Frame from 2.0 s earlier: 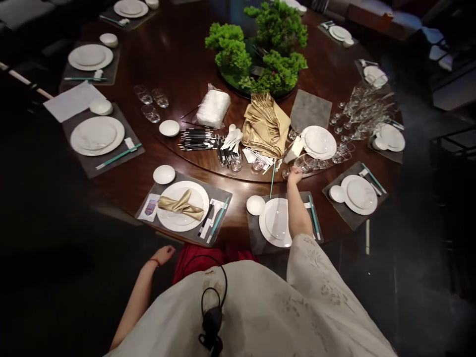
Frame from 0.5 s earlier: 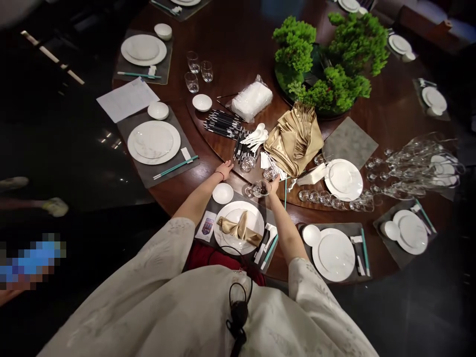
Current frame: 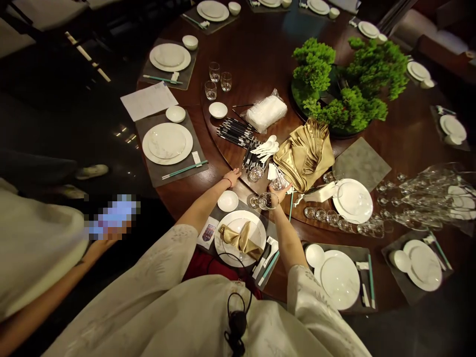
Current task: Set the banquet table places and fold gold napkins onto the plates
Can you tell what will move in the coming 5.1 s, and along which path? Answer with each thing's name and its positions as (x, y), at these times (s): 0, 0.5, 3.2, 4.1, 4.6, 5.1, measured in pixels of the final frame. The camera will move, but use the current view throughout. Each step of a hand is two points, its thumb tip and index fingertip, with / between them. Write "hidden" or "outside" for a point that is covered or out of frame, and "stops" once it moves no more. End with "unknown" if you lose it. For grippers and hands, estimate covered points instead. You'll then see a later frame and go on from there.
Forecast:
left hand: (235, 183)/(241, 173) (238, 187)/(244, 176) (248, 196)/(247, 187) (247, 197)/(249, 187) stops

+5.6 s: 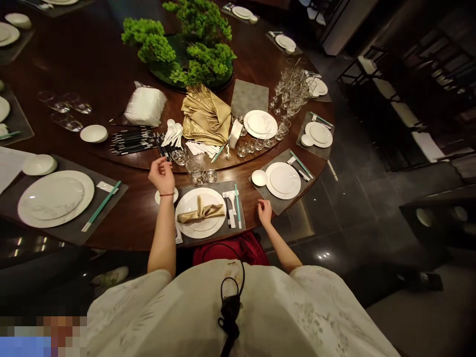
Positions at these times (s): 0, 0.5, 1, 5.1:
large wooden lazy Susan: (186, 60) (186, 60) (186, 60) (213, 65)
left hand: (166, 161)/(165, 158) (282, 212)/(281, 210) (279, 197)/(277, 196) unknown
right hand: (260, 205)/(258, 201) (302, 248)/(300, 248) (317, 241)/(314, 242) (272, 142)/(273, 144)

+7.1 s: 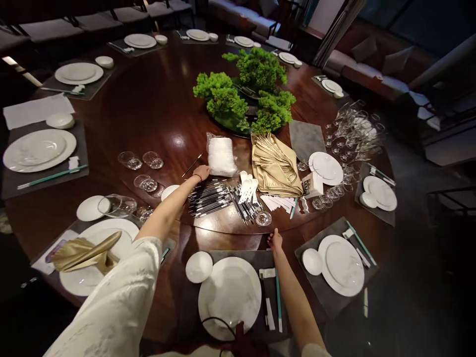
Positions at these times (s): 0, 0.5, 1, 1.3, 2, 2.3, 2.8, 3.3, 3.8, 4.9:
clear plastic bag of wet wipes: (221, 156) (225, 180) hidden hidden hidden hidden hidden hidden hidden hidden
left hand: (212, 170)/(209, 174) (195, 128)/(198, 142) outside outside outside outside outside outside outside outside
right hand: (276, 226)/(273, 234) (282, 233)/(280, 238) (162, 343)/(158, 319) outside/(116, 349) outside outside outside outside outside (190, 344)/(196, 337)

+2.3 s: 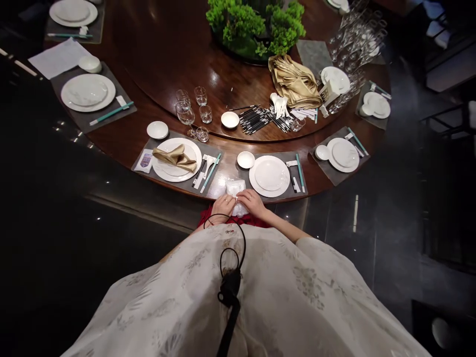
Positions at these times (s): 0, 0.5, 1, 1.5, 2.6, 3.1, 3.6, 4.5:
clear plastic bag of wet wipes: (237, 195) (244, 195) (241, 200) (236, 196) (228, 196) (245, 205) (299, 229) (405, 271)
left hand: (236, 201)/(235, 205) (239, 211)/(231, 215) (230, 193)/(218, 202) (235, 193)/(234, 194) (218, 191)/(214, 204) (223, 197)/(216, 209) (243, 205)/(232, 216) (341, 233)/(320, 235)
right hand: (238, 201)/(236, 202) (231, 210)/(239, 216) (249, 193)/(254, 204) (245, 204)/(238, 197) (255, 196)/(257, 195) unknown

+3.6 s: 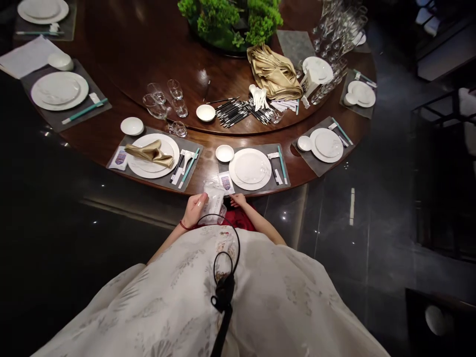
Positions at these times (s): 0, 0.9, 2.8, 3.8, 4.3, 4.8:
clear plastic bag of wet wipes: (213, 203) (301, 231) (322, 158) (322, 169) (324, 170) (318, 133)
black-handled spoon: hidden hidden hidden (274, 172) (281, 170) (283, 168)
left hand: (206, 194)/(199, 207) (314, 220)/(294, 224) (257, 106)/(254, 106) (274, 169)/(272, 168) (283, 164)/(278, 162) (306, 122)/(303, 126)

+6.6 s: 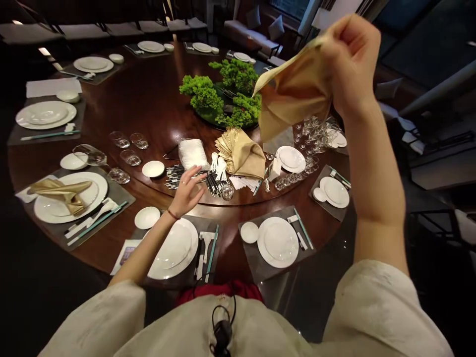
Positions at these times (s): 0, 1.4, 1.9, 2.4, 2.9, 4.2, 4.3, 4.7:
gold cloth napkin: (292, 91) outside outside outside outside (212, 189) (213, 172) (219, 235)
left hand: (207, 189)/(208, 175) outside outside unknown
right hand: (320, 51)/(322, 56) outside outside outside unknown

